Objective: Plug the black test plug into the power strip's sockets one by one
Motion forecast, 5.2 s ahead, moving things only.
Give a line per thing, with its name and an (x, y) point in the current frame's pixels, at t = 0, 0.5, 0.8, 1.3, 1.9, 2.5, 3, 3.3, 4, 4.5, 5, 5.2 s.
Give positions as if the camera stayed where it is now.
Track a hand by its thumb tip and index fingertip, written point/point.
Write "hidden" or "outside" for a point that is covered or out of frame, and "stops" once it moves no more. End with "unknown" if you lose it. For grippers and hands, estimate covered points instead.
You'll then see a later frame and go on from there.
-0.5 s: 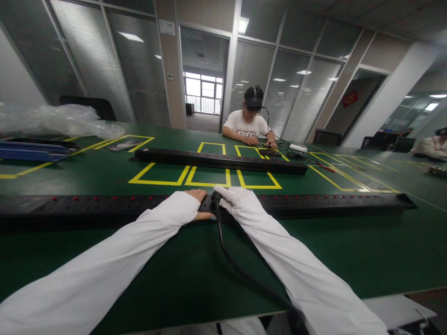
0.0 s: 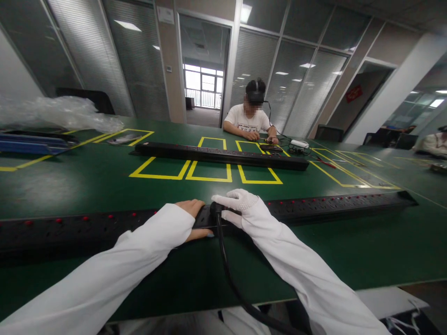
black test plug with cable: (216, 209) (215, 213) (216, 215) (217, 215) (217, 219) (218, 224) stops
right hand: (222, 212)/(214, 197) (220, 214)/(207, 199) (220, 214)/(206, 205) (219, 213)/(207, 206) (222, 219)/(208, 210) (223, 225)/(208, 211) (225, 224)/(209, 210) (225, 224)/(209, 210) (212, 238)/(208, 211) (210, 235)/(208, 214) (215, 234)/(208, 213) (210, 237)/(208, 213)

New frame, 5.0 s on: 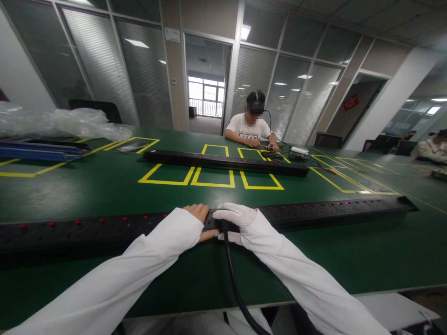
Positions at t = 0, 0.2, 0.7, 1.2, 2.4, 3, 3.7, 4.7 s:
left hand: (215, 229)/(208, 213) (215, 228)/(208, 212) (215, 228)/(207, 214) (216, 229)/(207, 214) (216, 229)/(207, 214) (216, 229)/(206, 214) (216, 230)/(208, 213) (226, 232)/(216, 215)
right hand: (220, 235)/(214, 216) (216, 238)/(214, 215) (212, 239)/(213, 216) (216, 237)/(213, 215) (218, 236)/(213, 214) (217, 237)/(214, 213) (222, 222)/(213, 207) (220, 220)/(211, 208)

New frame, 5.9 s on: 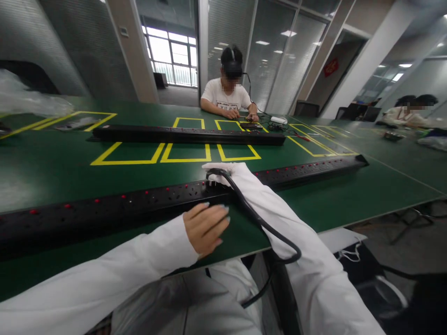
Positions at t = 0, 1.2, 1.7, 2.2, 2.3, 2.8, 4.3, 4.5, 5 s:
black test plug with cable: (215, 173) (214, 174) (214, 175) (215, 174) (215, 174) (209, 189) (203, 196) stops
right hand: (210, 176)/(204, 167) (209, 179)/(203, 168) (211, 178)/(204, 169) (211, 177)/(204, 166) (210, 177)/(204, 166) (206, 190)/(197, 175) (207, 196)/(195, 180) (204, 198)/(191, 182) (203, 197)/(191, 182)

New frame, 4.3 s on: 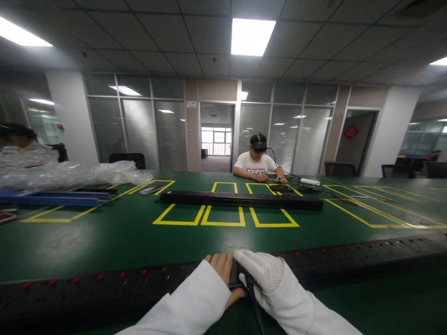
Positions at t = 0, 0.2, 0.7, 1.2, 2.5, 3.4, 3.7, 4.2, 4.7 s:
long black power strip with red lights: (235, 277) (237, 278) (234, 279) (236, 279) (226, 281) stops
left hand: (240, 289)/(233, 256) (239, 288)/(233, 255) (235, 286)/(233, 255) (237, 287)/(236, 258) (225, 284)/(225, 257) (224, 283)/(224, 257) (224, 285)/(225, 257) (227, 289)/(226, 257) (229, 289)/(226, 257)
right hand: (248, 273)/(237, 252) (246, 276)/(234, 254) (244, 274)/(234, 253) (243, 274)/(236, 253) (229, 277)/(228, 257) (232, 275)/(227, 252) (235, 276)/(227, 252) stops

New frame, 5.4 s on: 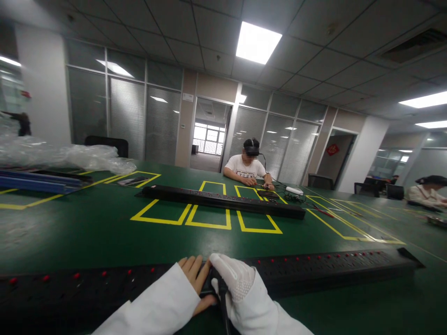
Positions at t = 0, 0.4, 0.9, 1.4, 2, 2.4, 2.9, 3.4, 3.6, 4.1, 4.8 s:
right hand: (219, 284)/(213, 257) (219, 281)/(213, 257) (215, 279)/(211, 256) (218, 278)/(212, 255) (219, 282)/(211, 261) (219, 284)/(211, 261) (214, 290)/(211, 267) unknown

